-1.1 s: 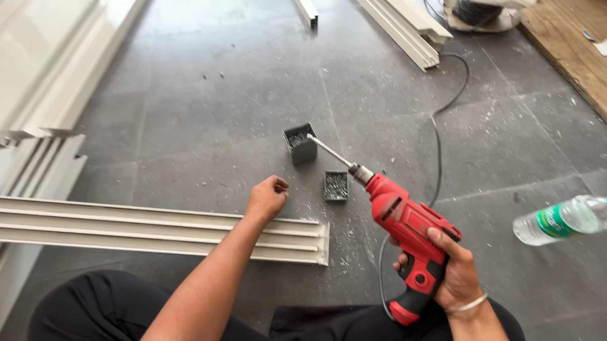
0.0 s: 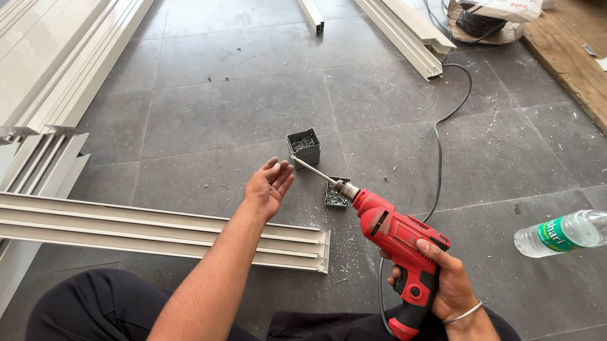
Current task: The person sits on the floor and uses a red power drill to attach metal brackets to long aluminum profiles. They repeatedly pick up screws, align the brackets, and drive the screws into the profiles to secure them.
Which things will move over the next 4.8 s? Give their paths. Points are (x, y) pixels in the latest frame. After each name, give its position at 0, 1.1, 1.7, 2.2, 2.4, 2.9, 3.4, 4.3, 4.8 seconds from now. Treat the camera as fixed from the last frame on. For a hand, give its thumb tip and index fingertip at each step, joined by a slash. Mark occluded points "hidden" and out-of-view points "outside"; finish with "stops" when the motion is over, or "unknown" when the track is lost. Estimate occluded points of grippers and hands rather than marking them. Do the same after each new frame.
red power drill: (396, 237) (402, 236) (581, 235) (463, 270) (434, 262) (439, 275) (452, 282) (407, 294) (389, 280)
small metal screw: (290, 158) (280, 136) (327, 147) (317, 239) (316, 238) (324, 242) (331, 248) hidden hidden
left hand: (275, 165)/(278, 160) (284, 154)/(288, 147) (305, 248)/(301, 206) (311, 266)/(337, 222) (310, 269)/(347, 231) (310, 281)/(352, 252) (314, 283)/(350, 250) (313, 288)/(350, 257) (311, 291)/(347, 259)
right hand: (424, 243)/(394, 236) (439, 252)/(402, 233) outside/(604, 216) (450, 292)/(464, 251) (420, 288)/(426, 239) (431, 306)/(450, 254) (447, 316)/(462, 263) outside/(387, 276) (447, 322)/(369, 276)

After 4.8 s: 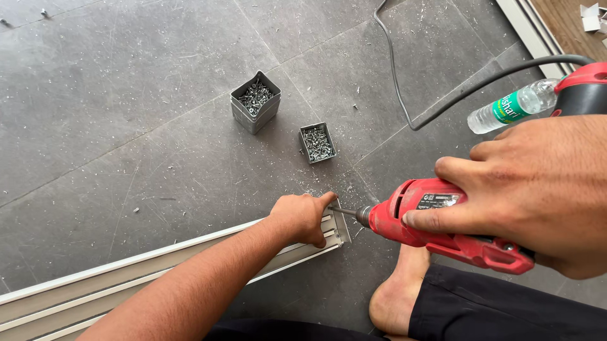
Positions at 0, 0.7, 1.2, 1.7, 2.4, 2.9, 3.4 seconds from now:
red power drill: (448, 220) (446, 209) (443, 208) (443, 204) (447, 203) (446, 202) (442, 201)
right hand: (542, 241)/(414, 222) (555, 219)/(420, 211) (559, 216)/(416, 213) (504, 207)/(422, 203) (488, 202)/(412, 205) (489, 207)/(415, 206) (507, 205)/(417, 204)

